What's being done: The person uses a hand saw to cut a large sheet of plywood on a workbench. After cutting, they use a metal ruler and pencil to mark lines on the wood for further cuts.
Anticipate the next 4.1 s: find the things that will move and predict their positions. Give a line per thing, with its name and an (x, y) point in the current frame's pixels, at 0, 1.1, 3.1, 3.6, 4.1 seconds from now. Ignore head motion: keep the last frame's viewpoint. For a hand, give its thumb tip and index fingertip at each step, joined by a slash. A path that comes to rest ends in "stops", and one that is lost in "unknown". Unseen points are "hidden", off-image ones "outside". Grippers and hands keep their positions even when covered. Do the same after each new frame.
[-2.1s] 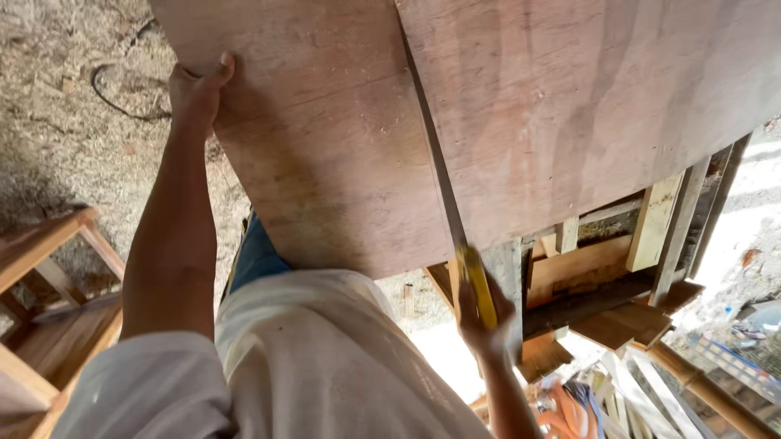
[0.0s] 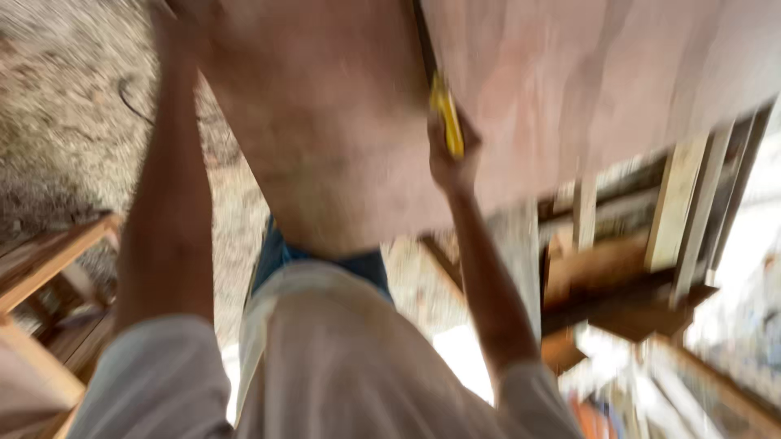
hand saw with yellow handle: (432, 67) (463, 177) (461, 195) (448, 144) (440, 120)
long plywood strip: (330, 116) (343, 136) (348, 149) (353, 160) (346, 169)
left hand: (227, 8)/outside (274, 89)/(224, 84) (249, 87)/(224, 86) (251, 89)/(237, 90) (270, 107)/(230, 98)
right hand: (440, 120)/(443, 102) (476, 232)/(472, 231) (469, 251)/(470, 241) (454, 205)/(456, 194) (436, 151)/(439, 137)

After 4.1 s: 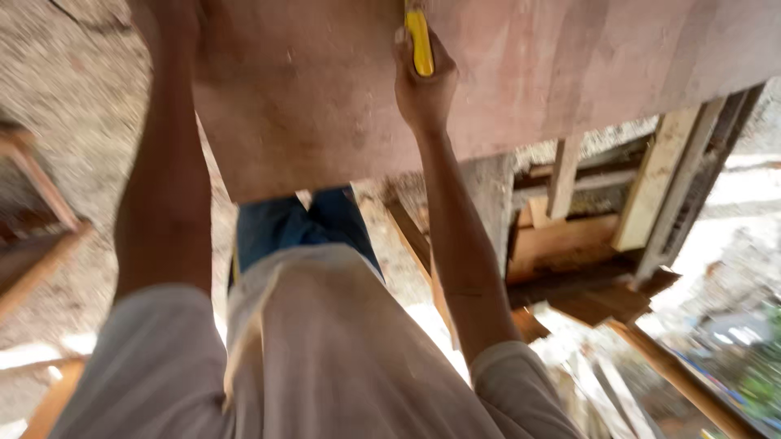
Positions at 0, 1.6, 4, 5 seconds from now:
hand saw with yellow handle: (416, 24) (432, 180) (435, 259) (419, 157)
long plywood strip: (299, 91) (313, 95) hidden (299, 122)
left hand: outside (227, 40)/(218, 57) unknown
right hand: (408, 66)/(413, 51) (423, 224)/(437, 212) (434, 301)/(448, 281) (410, 178)/(424, 150)

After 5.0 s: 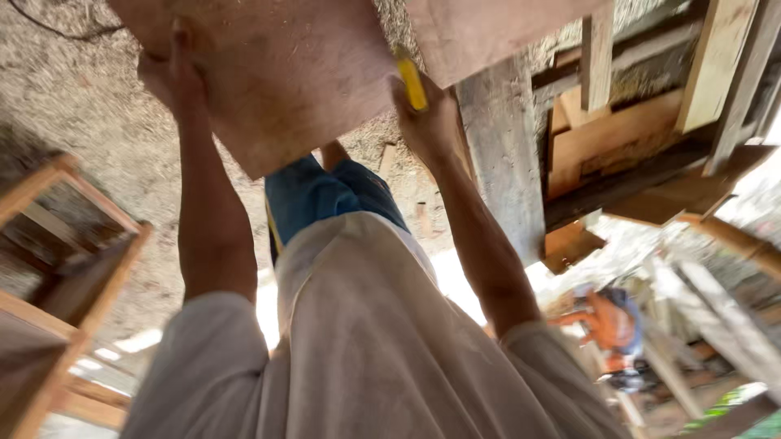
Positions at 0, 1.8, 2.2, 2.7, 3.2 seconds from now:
hand saw with yellow handle: (405, 63) (610, 208) (623, 165) (648, 153) (602, 103)
long plywood strip: (281, 67) (527, 11) (527, 11) (527, 11) outside
right hand: (399, 93)/(409, 53) (591, 345)/(571, 288) (595, 324)/(563, 265) (651, 277)/(604, 253) (636, 216)/(590, 206)

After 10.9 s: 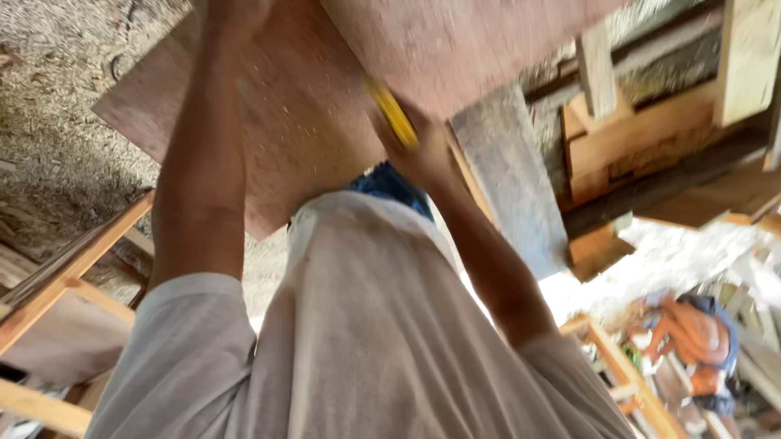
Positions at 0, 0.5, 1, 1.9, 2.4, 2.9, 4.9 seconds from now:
hand saw with yellow handle: (373, 88) (383, 111) (415, 155) (383, 107) (421, 192) (375, 91) (395, 121)
square plywood piece: hidden hidden (261, 117) (263, 119) (247, 106) (243, 97) (260, 101)
right hand: (381, 134)/(390, 105) (394, 169)/(410, 131) (421, 224)/(432, 183) (390, 177)/(403, 135) (469, 299)/(479, 271) (391, 153)/(399, 116) (387, 179)/(400, 138)

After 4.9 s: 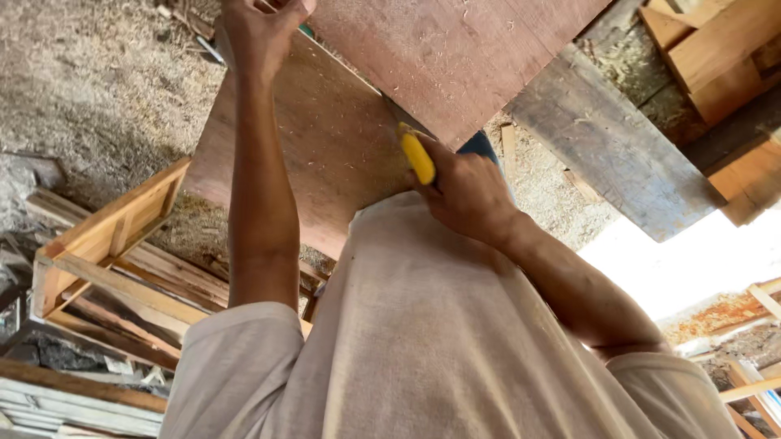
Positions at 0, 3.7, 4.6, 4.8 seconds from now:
hand saw with yellow handle: (404, 124) (487, 47) (506, 65) hidden
square plywood piece: (317, 140) (268, 45) (274, 260) (252, 278)
left hand: (304, 7)/outside outside (239, 378)/(237, 352) (306, 381)/(304, 365)
right hand: (413, 180)/(415, 137) (471, 74)/(477, 50) (356, 168)/(356, 155) (296, 230)/(299, 217)

